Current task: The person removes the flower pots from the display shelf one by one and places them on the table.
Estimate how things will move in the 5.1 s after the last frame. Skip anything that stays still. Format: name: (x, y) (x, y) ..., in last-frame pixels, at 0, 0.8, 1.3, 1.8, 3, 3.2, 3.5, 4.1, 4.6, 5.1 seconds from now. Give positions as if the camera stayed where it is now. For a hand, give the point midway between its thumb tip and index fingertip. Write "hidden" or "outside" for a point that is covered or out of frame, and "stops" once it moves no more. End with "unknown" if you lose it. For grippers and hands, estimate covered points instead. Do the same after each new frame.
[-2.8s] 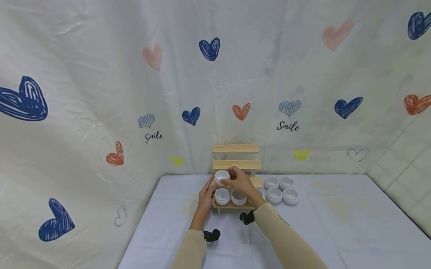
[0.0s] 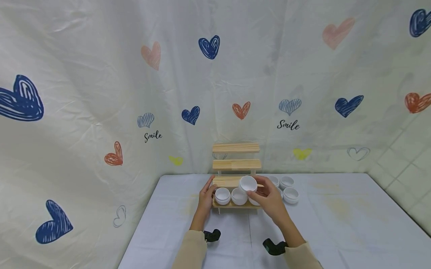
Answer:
small white flower pot: (248, 185) (266, 189) (274, 192) (277, 197) (276, 207) stops
right hand: (255, 186) (273, 190) (283, 191) (284, 196) (284, 205) stops

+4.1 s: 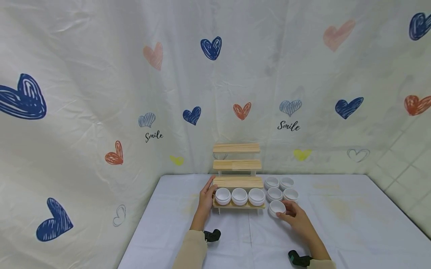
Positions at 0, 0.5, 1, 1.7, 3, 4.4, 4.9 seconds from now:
right hand: (285, 208) (285, 208) (287, 206) (286, 195) (263, 195) stops

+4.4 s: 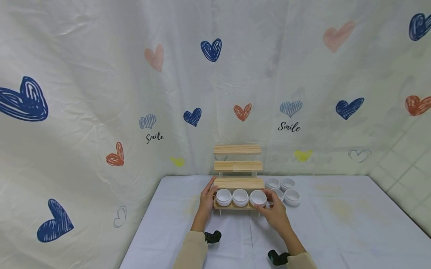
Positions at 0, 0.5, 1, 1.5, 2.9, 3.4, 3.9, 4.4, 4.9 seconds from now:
small white flower pot: (258, 199) (258, 199) (259, 202) (265, 203) (286, 203) (290, 203) (294, 205) (297, 207) (298, 210)
right hand: (265, 198) (265, 199) (266, 202) (272, 202) (292, 201) (296, 201) (301, 203) (304, 205) (305, 208)

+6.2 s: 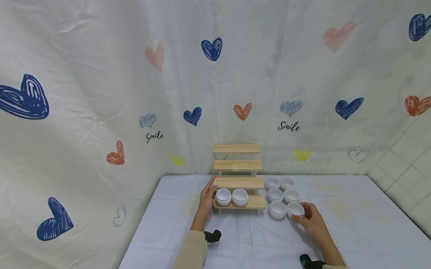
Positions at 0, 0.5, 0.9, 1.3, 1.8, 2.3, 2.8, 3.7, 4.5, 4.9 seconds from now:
right hand: (302, 210) (302, 210) (302, 209) (305, 206) (303, 197) (278, 198) (258, 205) (248, 198) stops

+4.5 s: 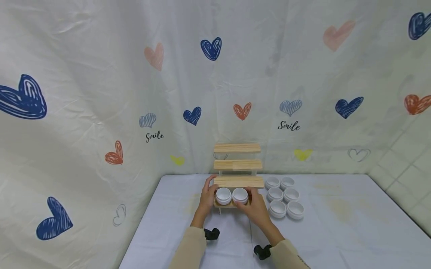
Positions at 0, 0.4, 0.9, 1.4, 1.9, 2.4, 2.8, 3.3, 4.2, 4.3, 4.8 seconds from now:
small white flower pot: (240, 197) (241, 197) (242, 197) (243, 198) (246, 200) (251, 203) (253, 204) (255, 205) (263, 211) (264, 211) (270, 216)
right hand: (245, 197) (246, 197) (247, 198) (249, 198) (250, 200) (255, 203) (257, 203) (260, 204) (268, 210) (269, 211) (275, 215)

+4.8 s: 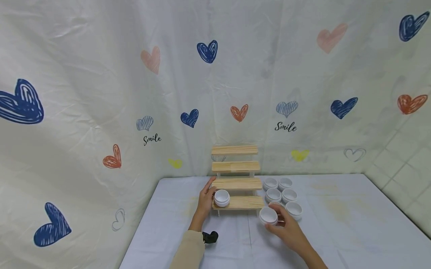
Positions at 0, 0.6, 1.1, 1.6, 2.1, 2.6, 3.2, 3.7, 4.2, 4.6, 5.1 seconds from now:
small white flower pot: (268, 217) (272, 221) (274, 225) (277, 227) (279, 226) stops
right hand: (273, 216) (277, 221) (279, 226) (283, 228) (285, 227) (286, 227) (287, 227) (287, 227) (287, 227) (291, 223) (282, 211)

